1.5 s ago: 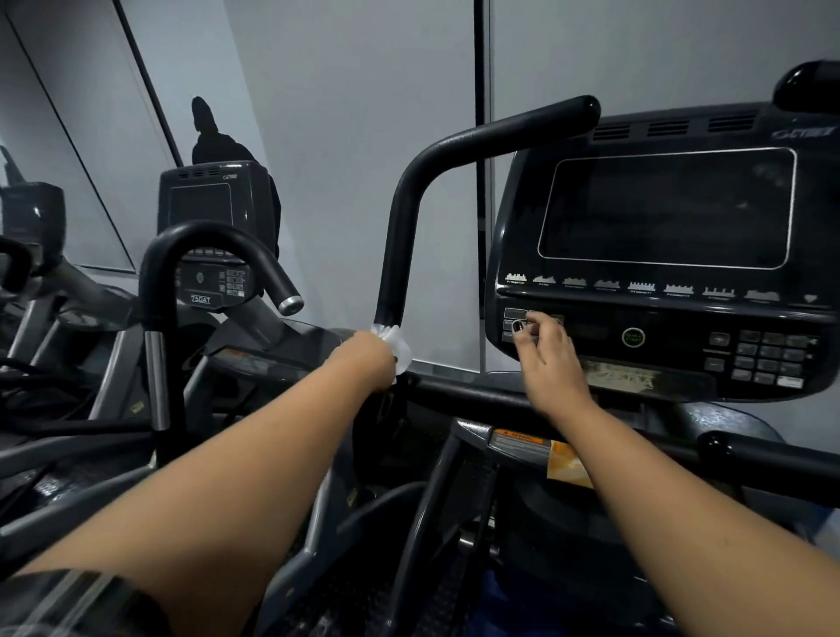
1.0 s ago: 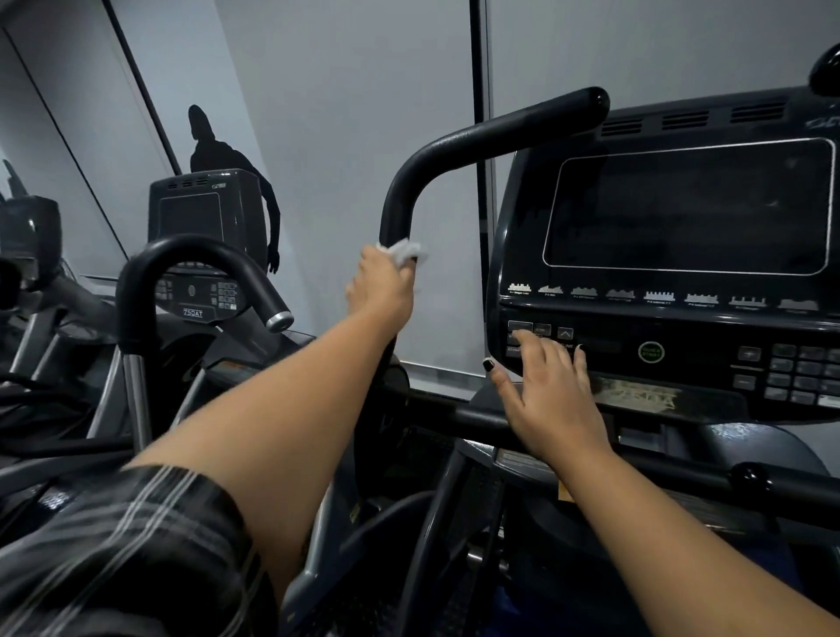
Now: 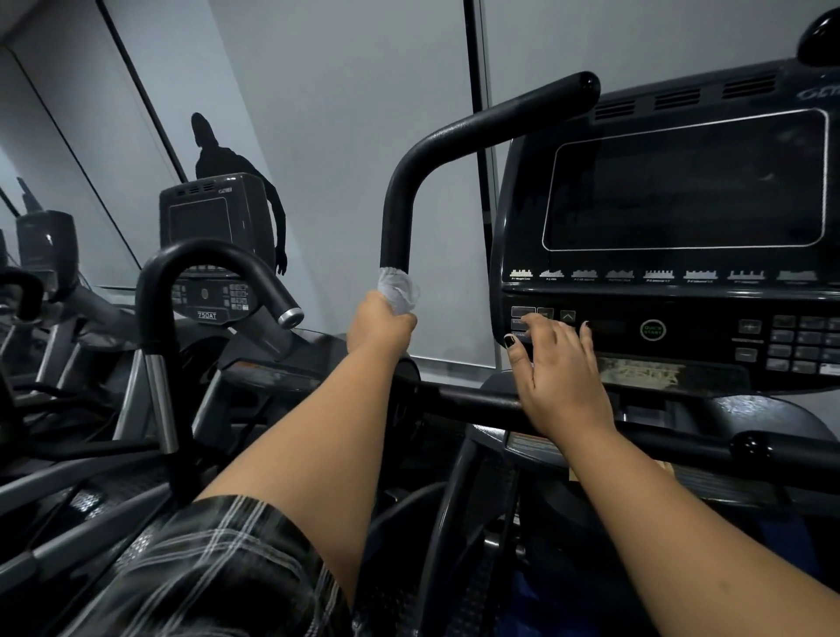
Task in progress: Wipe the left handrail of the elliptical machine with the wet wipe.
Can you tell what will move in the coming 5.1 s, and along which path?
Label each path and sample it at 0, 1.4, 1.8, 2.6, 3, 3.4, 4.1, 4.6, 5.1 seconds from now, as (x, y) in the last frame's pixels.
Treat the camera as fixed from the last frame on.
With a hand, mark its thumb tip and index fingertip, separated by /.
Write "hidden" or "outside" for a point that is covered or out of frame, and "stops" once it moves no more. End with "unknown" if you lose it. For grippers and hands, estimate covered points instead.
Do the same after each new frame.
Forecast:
white wet wipe: (396, 289) (380, 364) (372, 377) (388, 371) (379, 372) (378, 376) (360, 396) (346, 412) (349, 410)
left hand: (407, 316)/(393, 313) (395, 372)/(371, 396) (391, 392)/(389, 390) (376, 411)/(375, 404) (409, 386)/(396, 388) (383, 408)/(375, 403) (374, 383)/(372, 367) (350, 437)/(343, 447) (357, 398)/(350, 373)
right hand: (515, 339)/(524, 320) (511, 347)/(525, 338) (510, 345)/(522, 343) (512, 347)/(522, 346) (513, 342)/(523, 345) (521, 343)/(530, 350) (511, 350)/(527, 348) (511, 349)/(529, 355) (513, 349)/(527, 356)

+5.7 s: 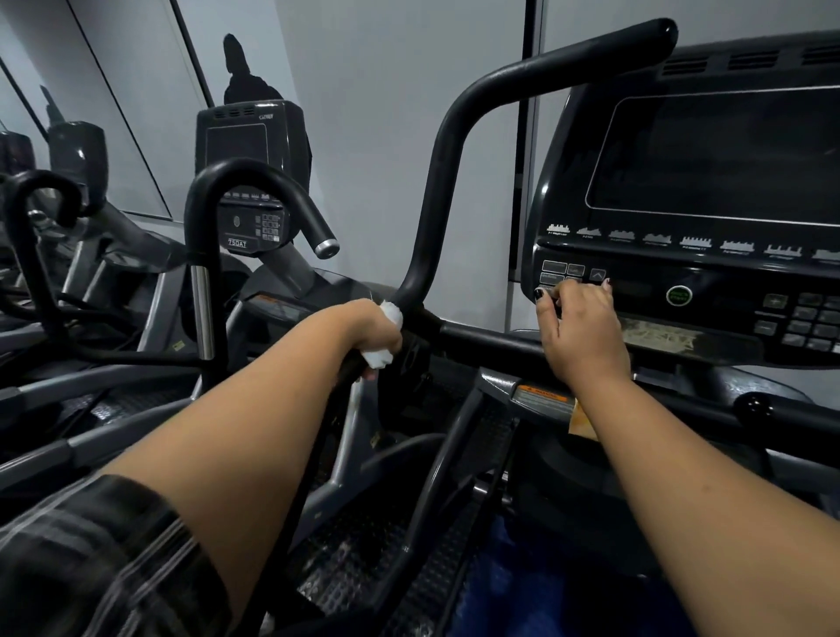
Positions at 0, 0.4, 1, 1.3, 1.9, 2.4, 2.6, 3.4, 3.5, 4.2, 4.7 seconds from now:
white wet wipe: (385, 334) (369, 354) (414, 299) (382, 339) (361, 359) (392, 324) (383, 338) (345, 401) (336, 402) (370, 372) (390, 354)
left hand: (396, 350)/(386, 351) (346, 366)/(345, 351) (413, 334)/(414, 329) (387, 349)/(386, 356) (392, 388)/(335, 349) (372, 341)/(360, 324) (402, 317)/(386, 286) (359, 400)/(326, 331) (344, 416)/(314, 335) (390, 336)/(394, 254) (413, 344)/(392, 325)
right hand: (544, 295)/(556, 308) (547, 297)/(557, 310) (546, 292)/(559, 302) (538, 296)/(557, 304) (530, 302)/(552, 309) (523, 305)/(549, 311) (528, 299)/(552, 308) (510, 327)/(522, 318) (500, 360)/(507, 347) (448, 473)/(443, 443) (467, 508)/(459, 478)

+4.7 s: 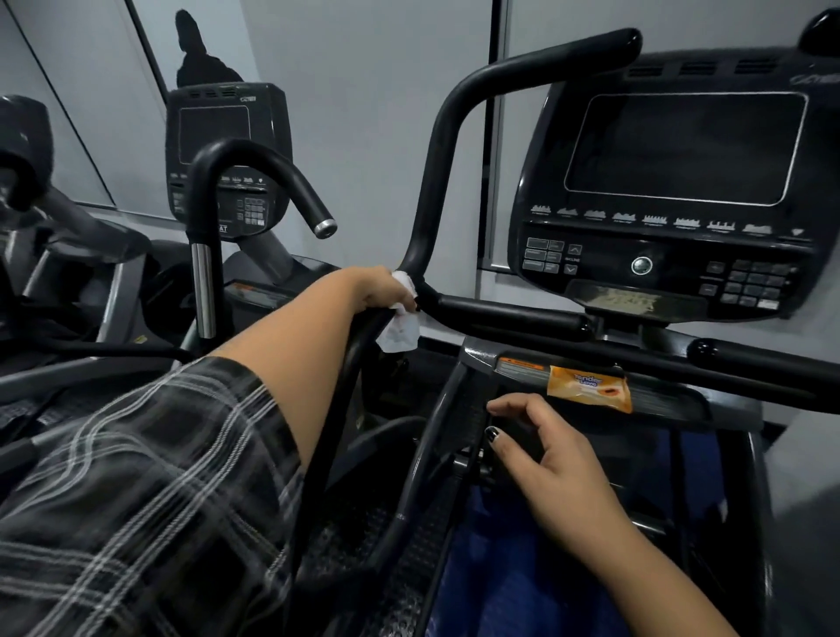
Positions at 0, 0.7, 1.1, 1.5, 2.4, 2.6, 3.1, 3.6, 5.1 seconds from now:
white wet wipe: (399, 322) (354, 390) (352, 379) (374, 353) (332, 398) (341, 402) (343, 409) (336, 416) (350, 413)
left hand: (421, 311)/(398, 296) (373, 383)/(336, 319) (352, 399)/(317, 313) (391, 335)/(336, 277) (339, 406)/(299, 348) (330, 395)/(315, 395) (357, 410)/(356, 412) (347, 432)/(311, 424) (366, 418)/(357, 406)
right hand: (492, 432)/(485, 407) (440, 435)/(431, 410) (437, 437)/(430, 412) (423, 437)/(418, 404) (413, 482)/(409, 450) (417, 506)/(414, 475) (395, 553)/(385, 528) (391, 573)/(378, 549) (390, 511)/(384, 479)

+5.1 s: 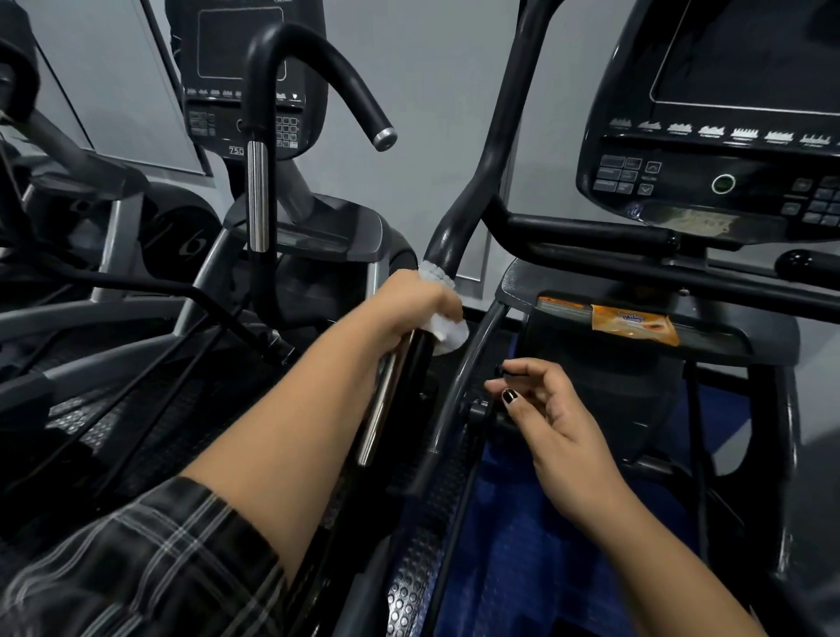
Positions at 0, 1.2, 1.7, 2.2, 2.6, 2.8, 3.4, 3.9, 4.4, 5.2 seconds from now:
white wet wipe: (444, 313) (385, 455) (438, 286) (438, 327) (403, 410) (390, 438) (430, 310) (408, 375) (424, 339) (397, 415)
left hand: (462, 317)/(451, 307) (398, 476)/(371, 431) (451, 304)/(432, 298) (464, 321)/(447, 342) (424, 429)/(420, 421) (411, 462)/(403, 454) (448, 329)/(421, 310) (422, 407)/(411, 399) (427, 375)/(402, 320) (419, 439)/(410, 431)
right hand: (508, 397)/(501, 366) (495, 435)/(477, 414) (515, 408)/(495, 392) (519, 433)/(493, 422) (502, 450)/(478, 441) (491, 445)/(467, 435) (496, 453)/(472, 444) (485, 469)/(460, 457) (488, 447)/(467, 430) (496, 555)/(468, 541)

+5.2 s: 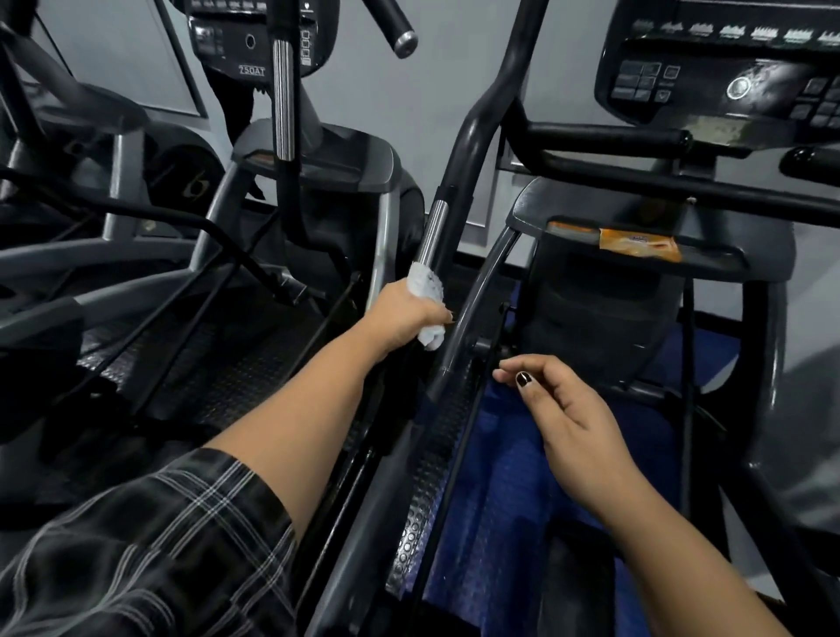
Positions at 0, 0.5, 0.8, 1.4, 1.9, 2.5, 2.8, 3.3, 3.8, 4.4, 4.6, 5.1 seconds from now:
white wet wipe: (427, 297) (408, 330) (393, 379) (391, 395) (405, 329) (379, 432) (369, 423) (413, 354) (377, 428) (364, 447) (364, 438) (387, 449)
left hand: (446, 317)/(439, 310) (429, 340)/(393, 343) (413, 386)/(369, 388) (411, 398)/(356, 389) (428, 340)/(398, 342) (395, 469)/(350, 433) (386, 463)/(338, 414) (419, 346)/(378, 339) (398, 422)/(375, 425) (345, 495)/(346, 448) (354, 479)/(343, 447) (397, 444)/(385, 452)
right hand: (522, 379)/(499, 366) (564, 541)/(546, 536) (581, 623)/(566, 617) outside (607, 607)/(582, 598) outside (576, 622)/(554, 617) (573, 595)/(545, 592) outside outside outside outside

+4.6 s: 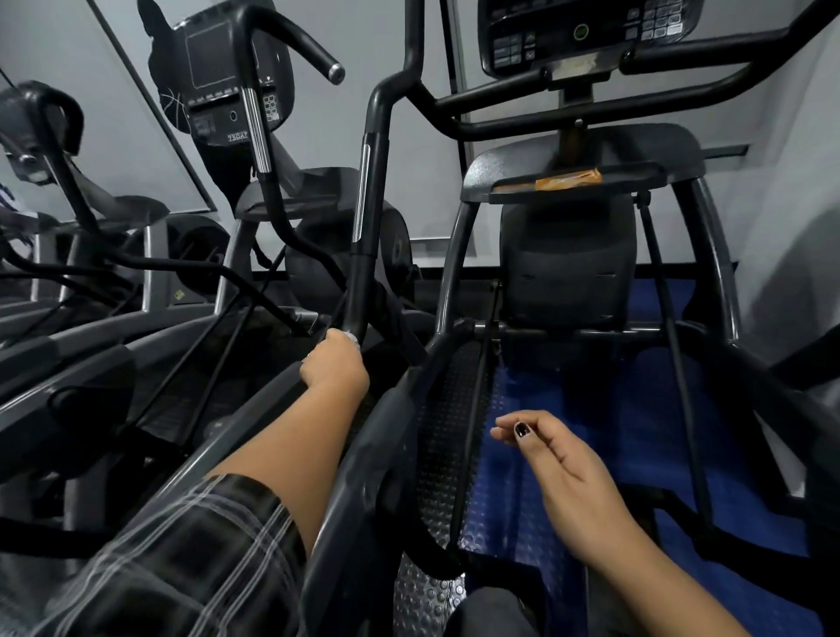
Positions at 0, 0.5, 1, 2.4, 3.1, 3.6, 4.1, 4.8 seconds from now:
white wet wipe: (350, 338) (371, 347) (351, 355) hidden (324, 415) (330, 396) (336, 379) hidden
left hand: (348, 369)/(336, 349) (377, 338)/(372, 352) (355, 362)/(344, 344) (351, 359)/(337, 339) (334, 399)/(321, 407) (306, 454)/(290, 404) (329, 399)/(329, 385) (273, 487)/(273, 463)
right hand: (520, 427)/(495, 425) (539, 422)/(511, 419) (528, 445)/(498, 448) (504, 500)/(478, 503) (473, 502)/(447, 508) (469, 499)/(443, 501) (514, 532)/(490, 534) (454, 510)/(430, 515)

